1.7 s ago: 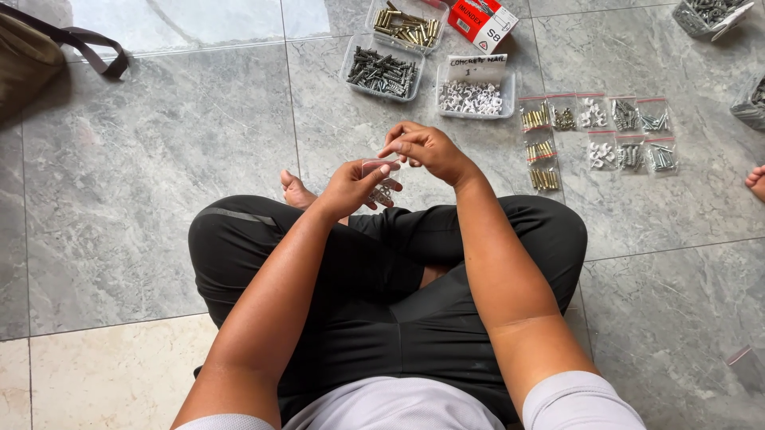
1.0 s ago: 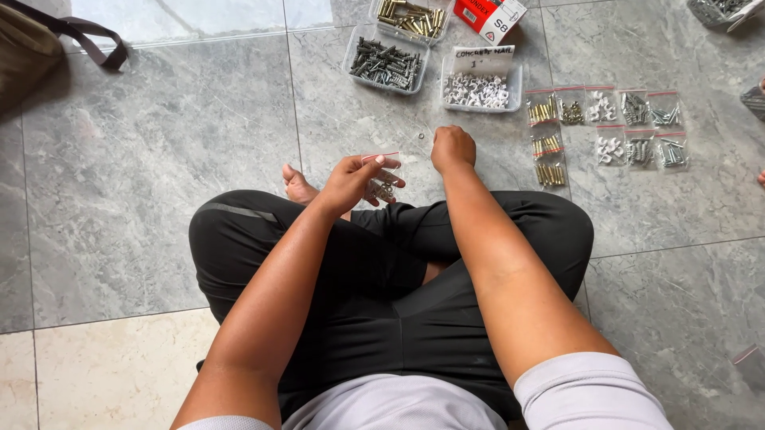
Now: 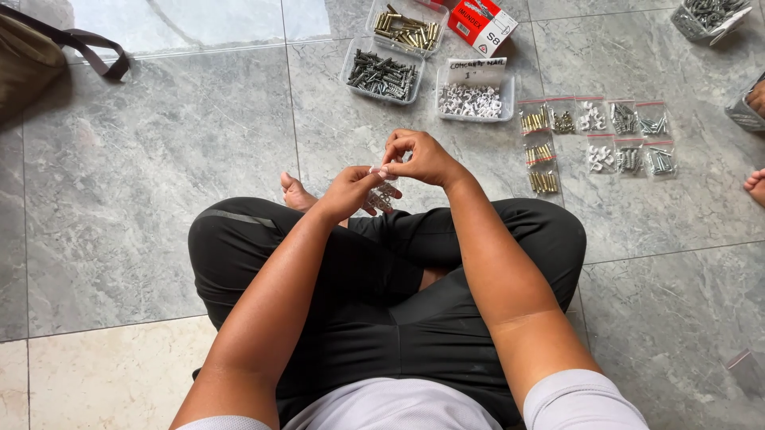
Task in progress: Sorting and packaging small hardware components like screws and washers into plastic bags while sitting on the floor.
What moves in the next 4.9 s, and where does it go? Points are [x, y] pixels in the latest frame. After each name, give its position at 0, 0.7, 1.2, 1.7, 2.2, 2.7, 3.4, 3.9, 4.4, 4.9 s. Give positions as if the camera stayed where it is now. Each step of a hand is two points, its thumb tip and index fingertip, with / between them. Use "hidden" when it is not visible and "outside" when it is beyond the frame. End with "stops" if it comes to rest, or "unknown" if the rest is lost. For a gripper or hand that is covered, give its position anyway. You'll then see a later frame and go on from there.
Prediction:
small clear zip bag of nuts: [381, 191] [379, 188] [379, 190] [381, 187] [379, 188] [380, 186] [454, 147] [478, 146] stops
small steel nut: [417, 144] [417, 144] [410, 151] [402, 158] [383, 162] hidden hidden hidden hidden hidden
left hand: [388, 174]/[390, 187] [379, 165]/[394, 168] [380, 170]/[395, 171] [388, 175]/[392, 177] [387, 176]/[390, 181] [374, 157]/[392, 169] [400, 200]/[404, 194] [405, 197]/[408, 186] [405, 216]/[404, 194] [398, 221]/[394, 205]
right hand: [384, 171]/[384, 168] [427, 160]/[419, 143] [421, 158]/[418, 162] [408, 157]/[408, 159] [384, 166]/[388, 163] [388, 168]/[387, 157] [463, 138]/[461, 136] [495, 112]/[492, 102] [566, 90]/[567, 85] [724, 324]/[758, 345]

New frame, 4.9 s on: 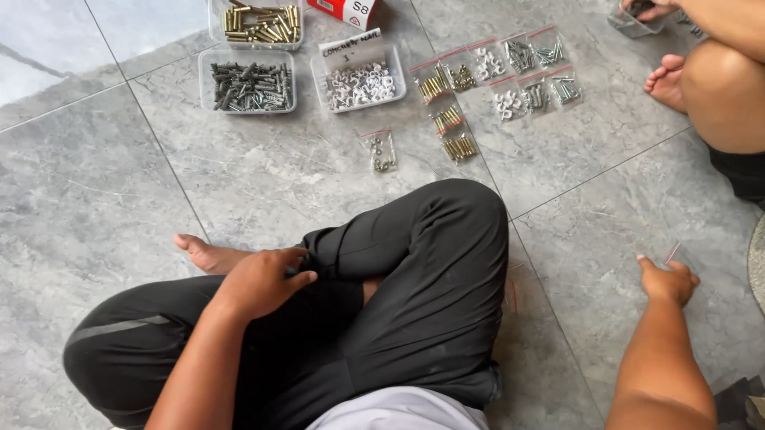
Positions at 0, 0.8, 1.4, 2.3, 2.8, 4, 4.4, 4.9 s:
empty clear zip bag with red strip: [684, 257] [613, 269] hidden hidden hidden hidden hidden hidden
brass sleeve anchor bolt: hidden hidden hidden hidden hidden [282, 193] [278, 224] [275, 217]
left hand: [308, 277]/[302, 257] [304, 275]/[295, 259] [308, 287]/[304, 260] [307, 293]/[303, 260] [305, 296]/[307, 264] [264, 205]/[269, 193] [275, 227]/[283, 235] [272, 218]/[282, 227]
right hand: [641, 257]/[671, 267] [620, 279]/[616, 270] [500, 280]/[501, 263] [416, 76]/[413, 69] [302, 47]/[307, 33] [294, 192]/[288, 184] [288, 222]/[285, 213] [282, 223]/[281, 214]

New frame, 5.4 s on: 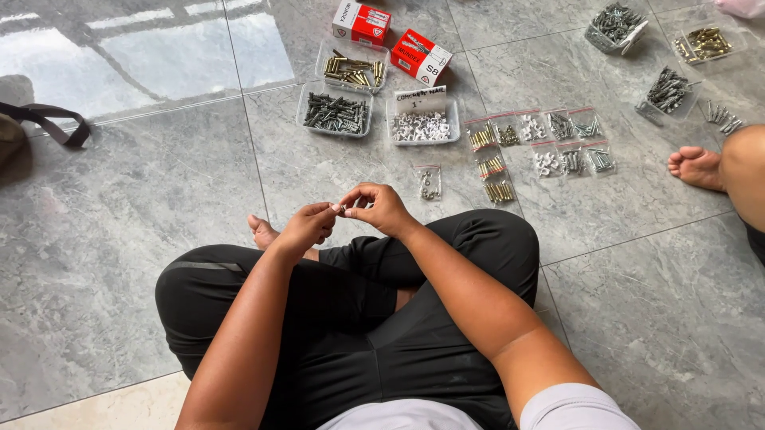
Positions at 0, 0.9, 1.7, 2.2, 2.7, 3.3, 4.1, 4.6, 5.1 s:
brass sleeve anchor bolt: [338, 208] [336, 207] [332, 209] [328, 202] [318, 200] [313, 202] [320, 200] [322, 194] [332, 179]
left hand: [336, 204]/[340, 220] [336, 206]/[338, 220] [333, 209]/[343, 218] [328, 203]/[339, 211] [316, 199]/[327, 208] [314, 202]/[325, 213] [315, 198]/[327, 206] stops
right hand: [345, 214]/[343, 203] [342, 213]/[342, 202] [365, 174]/[362, 177] [336, 174]/[326, 162] [324, 207]/[323, 196] [367, 193]/[367, 192] [328, 211]/[319, 195] [330, 193]/[328, 184] [338, 179]/[337, 172]

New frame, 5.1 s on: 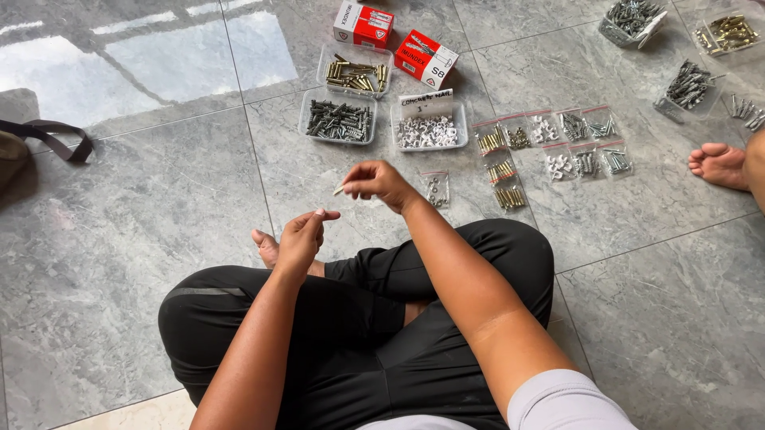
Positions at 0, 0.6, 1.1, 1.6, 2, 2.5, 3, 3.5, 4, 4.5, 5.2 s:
brass sleeve anchor bolt: [339, 190] [346, 205] [340, 213] [339, 213] [339, 213] [340, 212] [340, 212] [340, 212] [340, 212] [340, 212] hidden
left hand: [320, 213]/[337, 215] [314, 209]/[316, 206] [319, 203]/[324, 203] [326, 208]/[323, 203] [333, 221]/[328, 217] [330, 219]/[327, 215] stops
right hand: [346, 190]/[344, 182] [352, 206]/[345, 205] [346, 215]/[346, 215] [347, 216]/[349, 212] [347, 215]/[347, 212] [355, 202]/[353, 199] [374, 200]/[371, 201] [369, 198]/[368, 194] [378, 193]/[374, 192] [369, 195]/[367, 195] [372, 192]/[368, 193]

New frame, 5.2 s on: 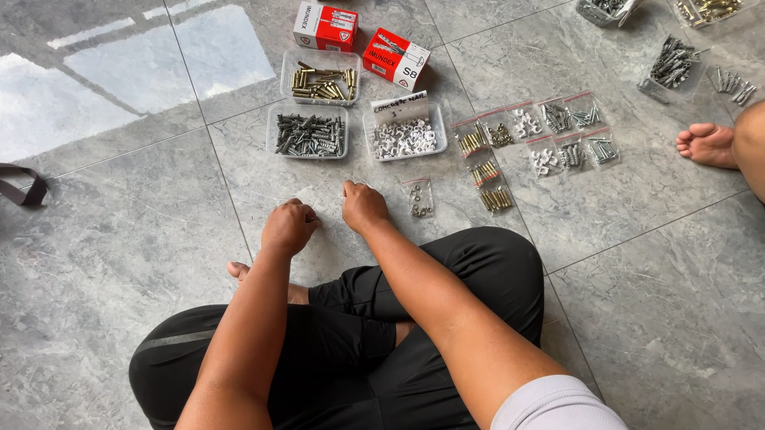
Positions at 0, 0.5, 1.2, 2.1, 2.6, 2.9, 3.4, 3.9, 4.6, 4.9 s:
right hand: [353, 197]/[349, 199] [356, 200]/[353, 200] [350, 199]/[352, 198] [352, 199]/[352, 199] [351, 200]/[351, 199] [351, 200]/[350, 199] [347, 203]/[349, 199] [341, 206]/[345, 198] stops

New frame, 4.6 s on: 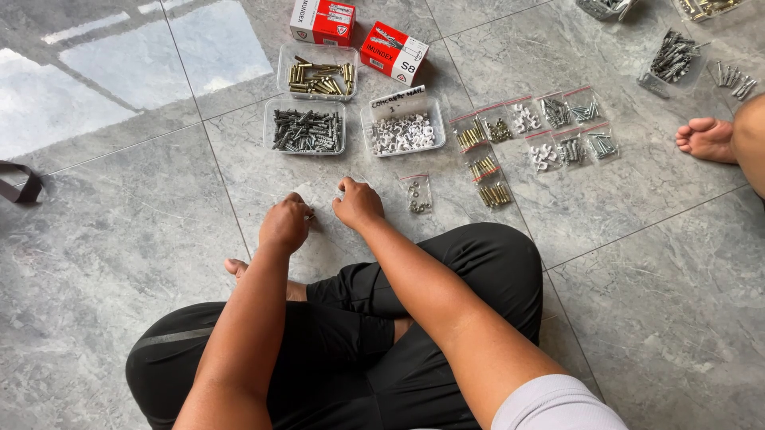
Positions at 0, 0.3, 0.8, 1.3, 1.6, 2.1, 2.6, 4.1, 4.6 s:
left hand: [305, 224]/[308, 219] [305, 224]/[309, 218] [312, 222]/[310, 212] [316, 194]/[313, 183] [324, 137]/[322, 125] [324, 84]/[319, 80] [307, 88]/[312, 84] [324, 87]/[322, 90] [322, 80]/[322, 80]
right hand: [338, 202]/[343, 193] [338, 200]/[342, 191] [323, 193]/[317, 179] [355, 228]/[353, 216] [357, 231]/[360, 221] [357, 237]/[357, 230] [353, 234]/[354, 229] [355, 236]/[351, 226] [356, 225]/[354, 218]

